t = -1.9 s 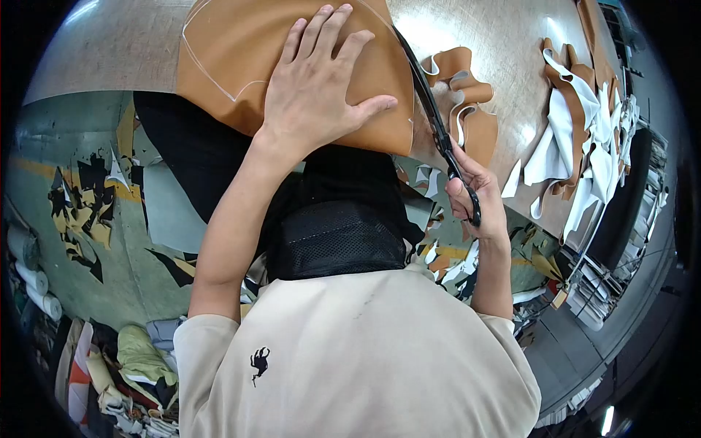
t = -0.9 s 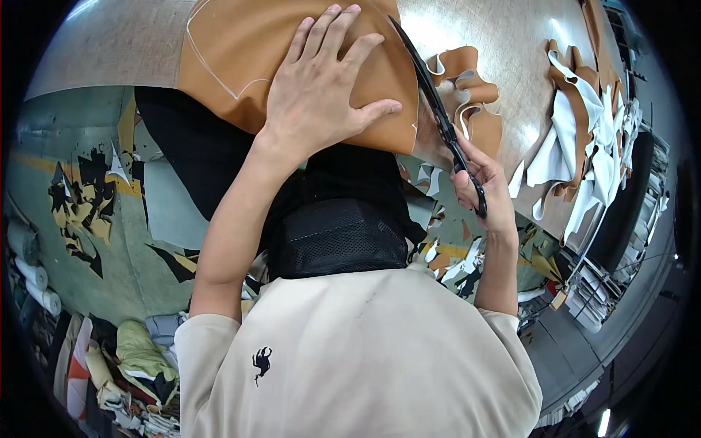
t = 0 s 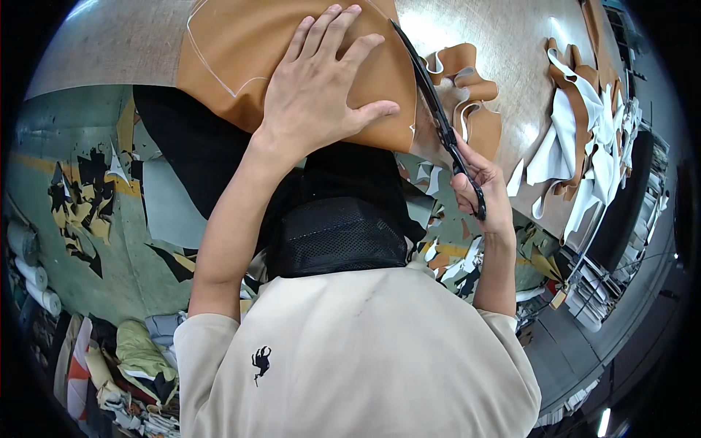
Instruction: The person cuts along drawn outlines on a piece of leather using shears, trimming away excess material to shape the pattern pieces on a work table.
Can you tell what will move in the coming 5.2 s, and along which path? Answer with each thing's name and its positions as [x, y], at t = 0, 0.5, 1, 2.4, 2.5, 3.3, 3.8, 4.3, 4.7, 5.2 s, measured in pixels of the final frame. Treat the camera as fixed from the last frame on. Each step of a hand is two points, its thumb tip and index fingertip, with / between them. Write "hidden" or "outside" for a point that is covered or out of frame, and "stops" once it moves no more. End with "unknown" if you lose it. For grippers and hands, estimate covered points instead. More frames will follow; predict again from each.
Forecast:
large black shears: [439, 117] [439, 106] [440, 107] [512, 107] [516, 90] outside outside [575, 95] [463, 184] [453, 153]
tan leather piece with drawn outline: [298, 64] [295, 62] [296, 62] [317, 53] [321, 48] [351, 27] outside [341, 13] [332, 33] [316, 32]
long curled leather offcut strip: [474, 87] [474, 87] [474, 87] [474, 87] [474, 87] [513, 75] [524, 78] [508, 43] stops
left hand: [397, 107]/[387, 36] [397, 108]/[388, 37] [396, 110]/[387, 38] [391, 104]/[381, 42] [386, 98]/[375, 43] [394, 26]/outside [410, 31]/outside [410, 61]/outside [407, 96]/[405, 19] [408, 87]/[399, 22]
right hand: [452, 178]/[450, 134] [453, 164]/[451, 120] [456, 167]/[452, 122] [514, 188]/[513, 128] [506, 160]/[513, 109] [473, 25]/[494, 10] [510, 19]/[521, 27] [568, 174]/[544, 115] [472, 237]/[462, 195] [459, 199]/[452, 161]

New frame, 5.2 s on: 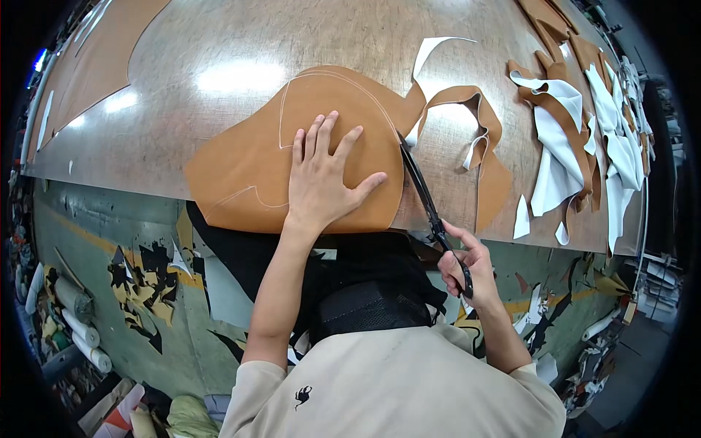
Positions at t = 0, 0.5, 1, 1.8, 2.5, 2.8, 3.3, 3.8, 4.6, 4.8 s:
large black shears: [433, 217] [422, 201] [421, 198] [422, 199] [421, 195] [421, 192] [429, 209] [424, 200] stops
left hand: [380, 177]/[357, 129] [381, 179]/[360, 128] [382, 181]/[361, 129] [382, 181]/[362, 130] [384, 191]/[365, 136] [383, 191]/[364, 136] [380, 203]/[366, 149] [381, 170]/[359, 127] [382, 171]/[365, 132] [381, 172]/[367, 132]
right hand: [441, 254]/[441, 223] [429, 237]/[432, 208] [430, 232]/[430, 205] [427, 237]/[431, 206] [429, 228]/[431, 201] [430, 227]/[431, 200] [436, 247]/[438, 214] [435, 236]/[436, 206] stops

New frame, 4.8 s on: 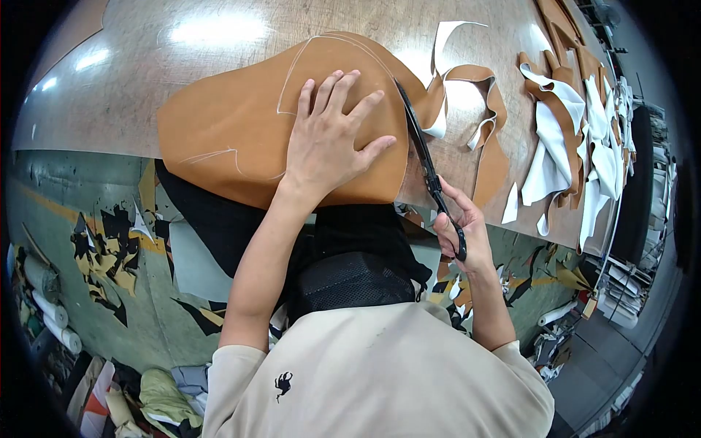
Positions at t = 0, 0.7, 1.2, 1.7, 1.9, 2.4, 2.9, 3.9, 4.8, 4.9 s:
tan leather piece with drawn outline: [291, 124] [289, 129] [287, 130] [288, 129] [287, 130] [286, 132] [284, 136] [282, 143] stops
left hand: [389, 139]/[380, 93] [387, 157]/[384, 108] [386, 155]/[384, 108] [387, 156]/[384, 110] [387, 158]/[383, 111] [386, 168]/[383, 121] unknown

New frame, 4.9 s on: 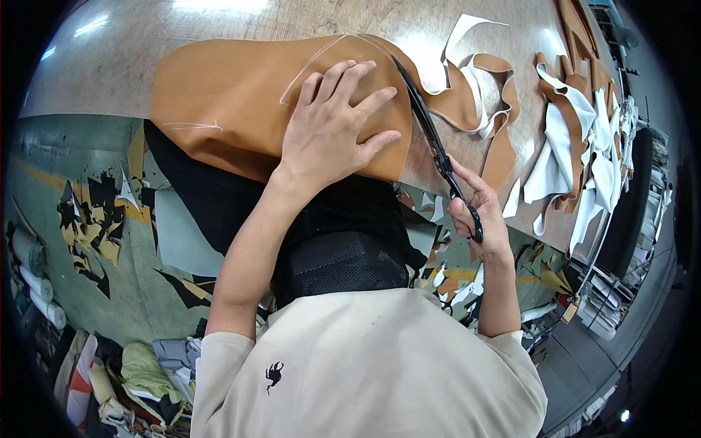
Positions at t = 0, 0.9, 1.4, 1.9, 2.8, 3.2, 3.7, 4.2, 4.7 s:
large black shears: [438, 151] [437, 150] [437, 141] [438, 141] [441, 145] [436, 133] [439, 134] [440, 125] [438, 119]
right hand: [451, 202]/[447, 160] [455, 199]/[446, 158] [458, 192]/[447, 150] [454, 194]/[448, 149] [460, 196]/[452, 150] [458, 186]/[448, 140] [458, 189]/[451, 141] [467, 180]/[455, 132] [463, 175]/[454, 126]

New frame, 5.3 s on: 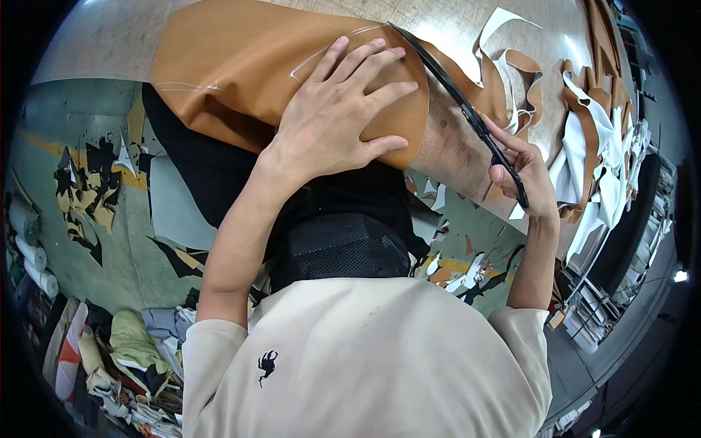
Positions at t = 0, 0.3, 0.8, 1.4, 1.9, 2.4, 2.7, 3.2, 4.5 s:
large black shears: [468, 111] [466, 113] [468, 110] [473, 106] [477, 106] [476, 94] [481, 91] [468, 8] [617, 82]
tan leather piece with drawn outline: [288, 81] [290, 81] [291, 81] [294, 81] [305, 79] [298, 83] [303, 82] [322, 79] [392, 21]
long curled leather offcut strip: [521, 62] [521, 62] [521, 62] [521, 62] [521, 62] [521, 62] [521, 62] [542, 90] [550, 101]
left hand: [406, 141]/[413, 85] [406, 141]/[414, 86] [406, 142]/[414, 87] [403, 141]/[413, 87] [407, 142]/[417, 86] [408, 146]/[417, 88] [408, 143]/[418, 88] [381, 100]/[325, 36] [376, 63]/outside
right hand: [488, 172]/[482, 120] [488, 171]/[477, 121] [492, 172]/[480, 120] [498, 170]/[486, 114] [504, 168]/[485, 116] [503, 151]/[481, 106] [501, 152]/[490, 99] [470, 66]/[479, 34] [597, 102]/[591, 84]

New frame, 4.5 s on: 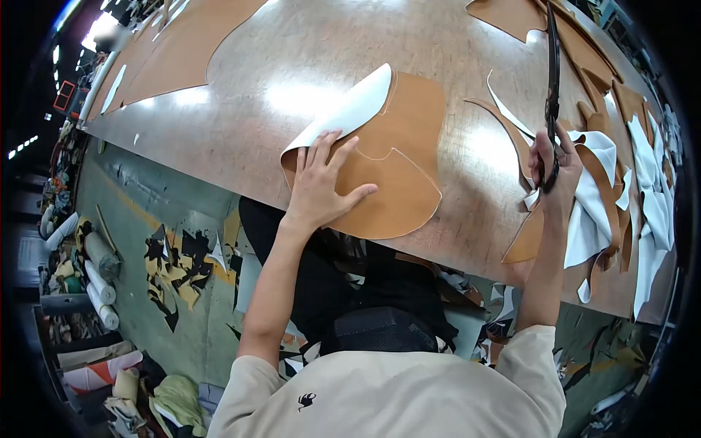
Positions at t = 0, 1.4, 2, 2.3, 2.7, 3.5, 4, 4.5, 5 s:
large black shears: [552, 99] [456, 276] [448, 259] [448, 256] [449, 255] [452, 257] [452, 256] [444, 237] [446, 233]
tan leather piece with drawn outline: [372, 159] [354, 157] [352, 159] [351, 161] [351, 162] [352, 163] [348, 164] [345, 169] [344, 169]
left hand: [371, 188]/[357, 139] [406, 242]/[403, 218] unknown
right hand: [537, 134]/[542, 121] [472, 320]/[471, 293] [458, 296]/[459, 272] [459, 293]/[459, 268] [458, 294]/[461, 269] [455, 299]/[463, 267] [461, 293]/[465, 267] [453, 271]/[459, 248] [454, 272]/[461, 245]

